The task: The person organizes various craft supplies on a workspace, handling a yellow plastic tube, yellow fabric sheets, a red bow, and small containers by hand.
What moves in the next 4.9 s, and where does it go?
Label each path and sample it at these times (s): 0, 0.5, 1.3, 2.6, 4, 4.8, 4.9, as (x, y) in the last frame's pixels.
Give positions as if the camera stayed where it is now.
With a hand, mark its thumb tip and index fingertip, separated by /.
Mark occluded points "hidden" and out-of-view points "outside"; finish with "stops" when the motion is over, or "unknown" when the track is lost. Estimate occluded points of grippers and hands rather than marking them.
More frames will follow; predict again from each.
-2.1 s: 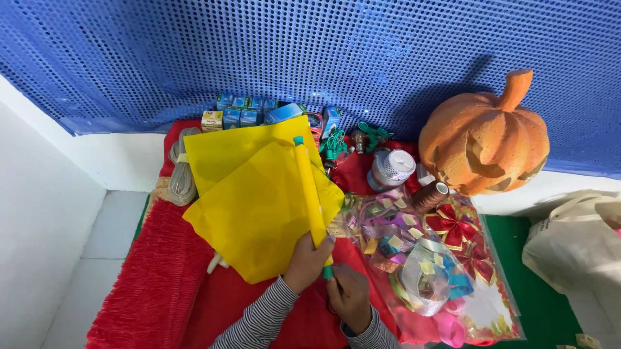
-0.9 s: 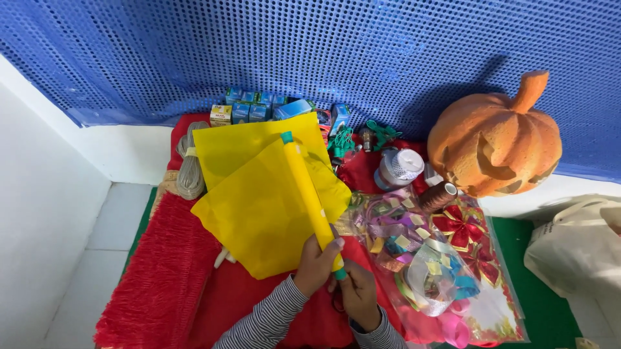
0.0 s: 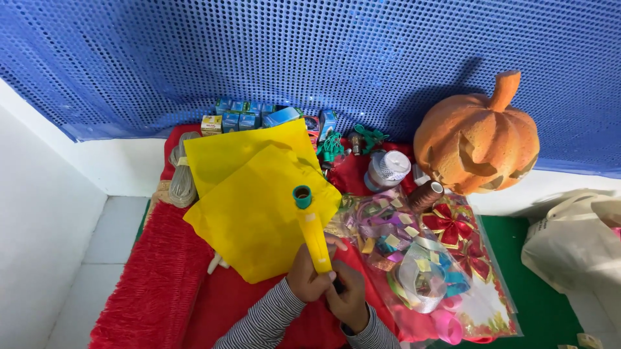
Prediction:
yellow tube with green ends: (314, 238) (319, 241) (295, 228) (300, 233) (410, 311) (408, 300) (404, 292)
scissors with black and red handles: (331, 296) (331, 296) (331, 296) (331, 296) (331, 296) (327, 269) (327, 268)
left hand: (338, 267)/(347, 250) (335, 273)/(345, 249) (337, 260)/(336, 233) (329, 251)/(339, 252) (339, 253)/(349, 245) (353, 296)/(344, 270) (346, 297)/(346, 270)
right hand: (324, 279)/(320, 272) (319, 277)/(318, 271) (322, 272)/(320, 263) (338, 274)/(345, 265) (440, 295)/(436, 290) (411, 290)/(421, 260) (401, 279)/(393, 255)

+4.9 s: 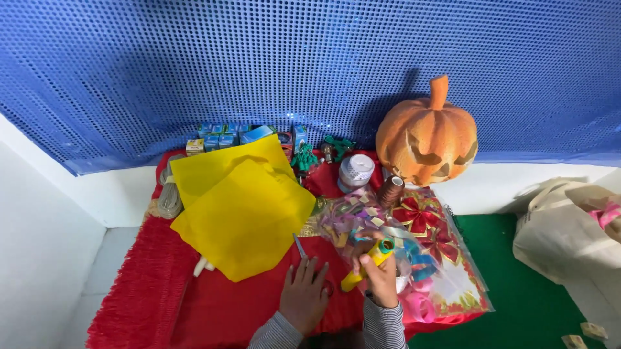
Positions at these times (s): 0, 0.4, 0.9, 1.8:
yellow tube with green ends: (367, 266) (361, 267) (345, 264) (329, 265)
scissors with black and red handles: (308, 262) (286, 268) (272, 271) (272, 271)
left hand: (328, 288)/(327, 264) (307, 301)/(305, 270) (326, 275)/(321, 241) (327, 254)/(356, 262)
right hand: (361, 254)/(357, 236) (351, 250)/(359, 245) (321, 259)/(336, 265) (310, 264)/(314, 269)

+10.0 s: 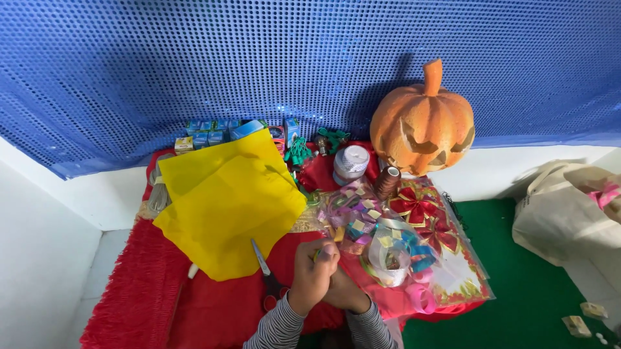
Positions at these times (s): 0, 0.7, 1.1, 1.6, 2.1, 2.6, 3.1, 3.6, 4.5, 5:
yellow tube with green ends: (315, 258) (323, 268) (326, 270) (320, 265) (322, 269) (321, 272) (320, 272) (321, 272) (331, 277) (345, 259)
left hand: (335, 242)/(329, 270) (335, 249)/(328, 277) (338, 251)/(330, 277) (322, 246)/(331, 277) (330, 249)/(331, 279) (336, 254)/(329, 278) (335, 252)/(328, 278) (332, 252)/(327, 280) (307, 256)/(355, 234) (355, 259)/(365, 258)
right hand: outside/(311, 342) (306, 286)/(305, 283) (304, 284)/(306, 278) (302, 282)/(304, 271) (303, 285)/(307, 280) (299, 285)/(303, 274) (300, 285)/(306, 277) (299, 285)/(302, 276) (305, 288)/(313, 288) (316, 280)/(320, 277)

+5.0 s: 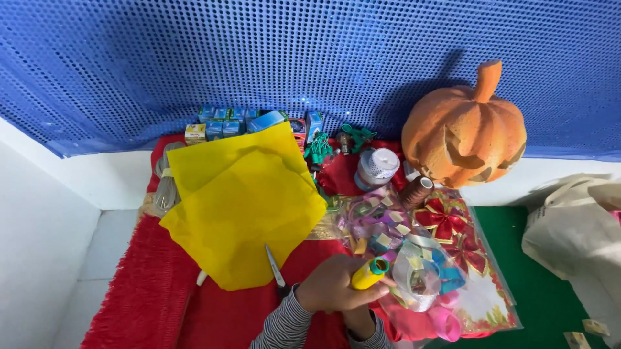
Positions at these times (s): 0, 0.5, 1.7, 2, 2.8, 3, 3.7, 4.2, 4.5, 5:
yellow tube with green ends: (366, 276) (300, 252) (286, 238) (288, 231) (272, 232) (275, 235) (257, 237) (265, 236) (262, 234) (272, 232)
yellow fabric sheet: (243, 219) (243, 219) (237, 222) (240, 218) (239, 217) (238, 217) (225, 226) (231, 225) (219, 233) (210, 238)
yellow fabric sheet: (215, 155) (215, 155) (215, 155) (215, 155) (215, 155) (215, 155) (215, 155) (230, 156) (236, 160) (221, 187)
left hand: (385, 287)/(394, 284) (302, 218)/(314, 221) (296, 208)/(296, 206) (308, 215)/(303, 196) (288, 215)/(293, 226) (292, 213)/(296, 219) (260, 212)/(272, 212) (265, 209)/(276, 210) (275, 212)/(283, 216) (285, 212)/(291, 223)
right hand: (329, 291)/(332, 288) (339, 279)/(342, 258) (300, 216)/(296, 188) (296, 215)/(296, 190) (297, 225)/(278, 220) (294, 225)/(282, 216) (292, 224)/(306, 185) (299, 213)/(322, 182) (282, 226)/(287, 194) (271, 233)/(264, 232)

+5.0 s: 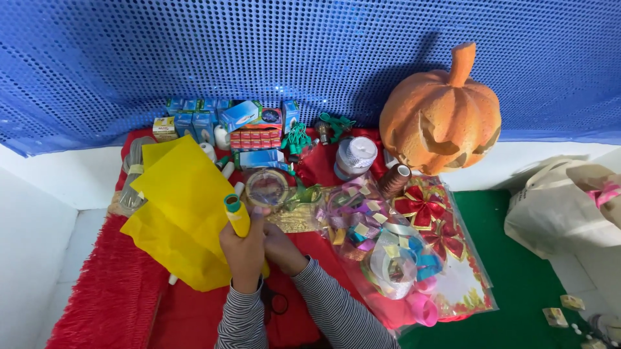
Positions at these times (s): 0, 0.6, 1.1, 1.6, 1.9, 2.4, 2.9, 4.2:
olive green ribbon: (305, 195) (305, 195) (305, 195) (320, 196) (314, 196) (320, 195) (352, 186) (376, 192)
left hand: (258, 208)/(264, 218) (257, 205)/(263, 210) (253, 207)/(260, 209) (253, 208)/(260, 207) (254, 207)/(260, 208) (254, 207)/(260, 208) (249, 206)/(251, 202) (245, 208)/(244, 197)
right hand: (246, 229)/(239, 228) (261, 219)/(261, 209) (295, 194)/(302, 197) (309, 188)/(315, 200) (280, 207)/(289, 201) (326, 193)/(330, 186) (368, 196)/(377, 197) (362, 192)/(396, 184)

